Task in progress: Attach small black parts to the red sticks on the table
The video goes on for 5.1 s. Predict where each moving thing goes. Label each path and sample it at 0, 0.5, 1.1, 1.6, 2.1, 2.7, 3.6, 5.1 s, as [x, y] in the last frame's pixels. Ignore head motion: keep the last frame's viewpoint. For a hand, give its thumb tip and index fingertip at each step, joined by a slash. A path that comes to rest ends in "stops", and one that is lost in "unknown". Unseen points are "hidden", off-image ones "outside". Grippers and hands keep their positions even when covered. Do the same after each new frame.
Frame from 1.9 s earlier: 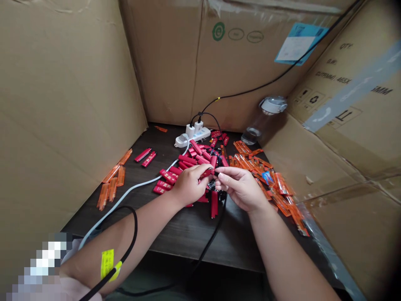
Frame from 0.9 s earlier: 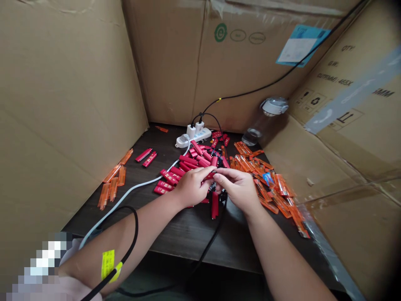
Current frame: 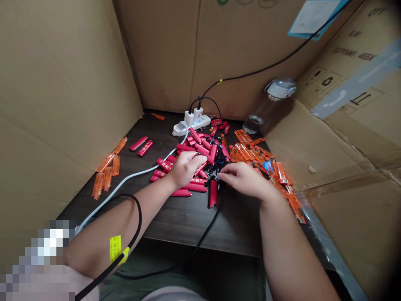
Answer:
red stick: [197, 160] [196, 160] [200, 168] [202, 173] [202, 171] [203, 174] [201, 170] hidden
small black part: hidden hidden hidden [226, 159] [222, 156] [214, 162] hidden hidden
left hand: [207, 157]/[196, 168] [208, 157]/[196, 169] [208, 154]/[204, 171] [210, 158]/[212, 176] [208, 156]/[212, 174] [211, 159]/[214, 177] [209, 157]/[209, 174] [155, 146]/[149, 144]
right hand: [219, 175]/[220, 180] [222, 195]/[226, 196] [218, 186]/[222, 188] [228, 160]/[226, 152] [227, 159]/[227, 151] [218, 163]/[216, 159] [212, 166]/[207, 164] [209, 166]/[206, 166]

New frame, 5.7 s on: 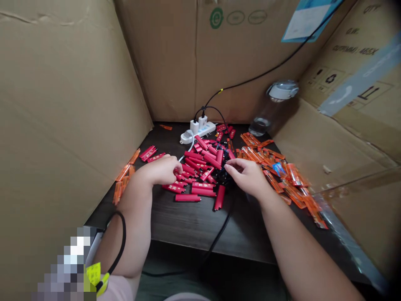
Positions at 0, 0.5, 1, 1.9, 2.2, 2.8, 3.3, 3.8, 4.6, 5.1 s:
left hand: [171, 178]/[180, 177] [174, 180]/[179, 180] [180, 181]/[180, 180] [210, 158]/[213, 155] [203, 152]/[206, 151] [206, 154]/[208, 156] stops
right hand: [225, 166]/[223, 166] [227, 166]/[225, 167] [228, 167]/[227, 168] [224, 171]/[224, 170] [228, 169]/[227, 167] [227, 175]/[223, 173] [238, 168]/[234, 165] [238, 176]/[233, 176] [236, 160]/[236, 155] [234, 160]/[232, 159]

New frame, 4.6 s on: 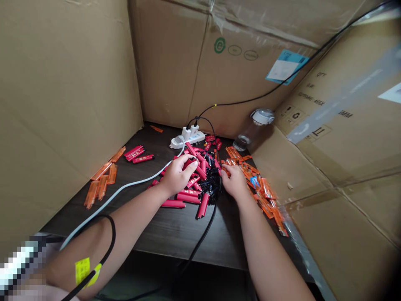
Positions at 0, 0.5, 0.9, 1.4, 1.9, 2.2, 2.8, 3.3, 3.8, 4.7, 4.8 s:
red stick: [188, 164] [188, 164] [188, 164] [189, 164] [188, 165] [188, 165] [194, 172] stops
left hand: [198, 162]/[199, 164] [198, 162]/[199, 163] [198, 162]/[199, 164] [198, 163]/[200, 164] [199, 164]/[200, 165] [198, 164]/[200, 165] [208, 176]/[205, 175] [208, 177]/[201, 179] [209, 177]/[204, 178] [207, 180]/[202, 182] [207, 180]/[202, 182]
right hand: [221, 170]/[221, 166] [219, 170]/[217, 169] [218, 172]/[217, 173] [218, 172]/[216, 171] [217, 173]/[214, 174] [221, 169]/[218, 170] [208, 177]/[207, 175] [211, 176]/[209, 172] [210, 177]/[209, 174] [212, 182]/[207, 178] [212, 182]/[207, 179]

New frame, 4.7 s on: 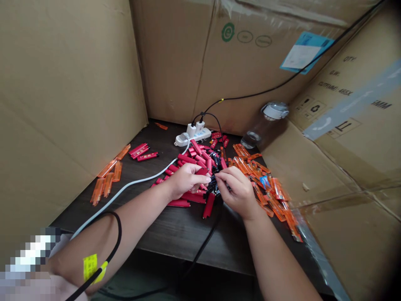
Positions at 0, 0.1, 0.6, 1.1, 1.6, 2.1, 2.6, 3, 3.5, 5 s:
left hand: [213, 180]/[207, 182] [213, 180]/[207, 182] [215, 181]/[208, 182] [216, 182]/[207, 184] [214, 175]/[208, 176] [212, 179]/[212, 180] [211, 178]/[215, 175] [210, 176]/[214, 171] [214, 173]/[212, 180] [215, 178]/[216, 170]
right hand: [218, 181]/[212, 178] [218, 181]/[213, 178] [218, 182]/[214, 179] [218, 182]/[214, 180] [220, 178]/[217, 172] [216, 180]/[214, 170] [226, 173]/[223, 171] [223, 176]/[219, 173] [221, 178]/[217, 175] [220, 173]/[217, 175]

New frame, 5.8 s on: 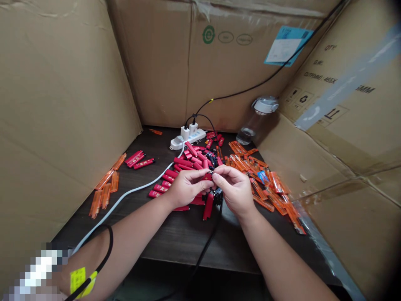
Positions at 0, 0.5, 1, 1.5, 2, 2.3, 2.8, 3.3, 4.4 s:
red stick: [203, 177] [202, 177] [201, 179] [202, 179] [202, 179] [201, 178] [201, 174] [190, 168] [192, 169]
left hand: [214, 183]/[216, 176] [214, 184]/[215, 178] [213, 184]/[215, 176] [209, 182]/[216, 174] [210, 182]/[216, 175] [211, 182]/[215, 173] [211, 179]/[213, 174] [198, 163]/[197, 165] [203, 171]/[200, 171]
right hand: [214, 175]/[214, 175] [215, 178]/[214, 178] [215, 180]/[213, 178] [215, 182]/[211, 177] [216, 181]/[211, 177] [215, 182]/[210, 177] [215, 178]/[210, 171] [217, 170]/[216, 175] [219, 203]/[220, 201]

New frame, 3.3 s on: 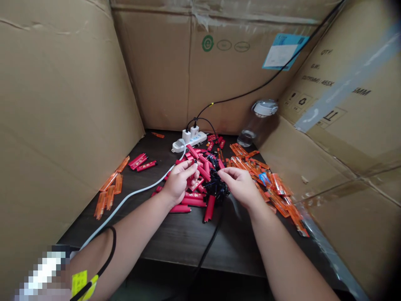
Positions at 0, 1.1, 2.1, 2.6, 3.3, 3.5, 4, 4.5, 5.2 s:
red stick: [191, 170] [194, 171] [194, 169] [200, 176] [203, 181] [203, 181] [202, 181] [199, 176] [199, 177]
left hand: [199, 165]/[198, 167] [204, 173]/[201, 173] [203, 173]/[200, 172] [212, 180]/[209, 177] [214, 186]/[216, 178] [213, 185]/[217, 179] [212, 182]/[214, 175] [208, 178]/[208, 168] [209, 178]/[209, 169]
right hand: [218, 172]/[217, 177] [221, 205]/[222, 203] [229, 196]/[232, 198] [221, 183]/[222, 183] [219, 183]/[216, 176] [218, 181]/[216, 174] [220, 177]/[218, 172] [223, 195]/[219, 198] [220, 205]/[221, 206]

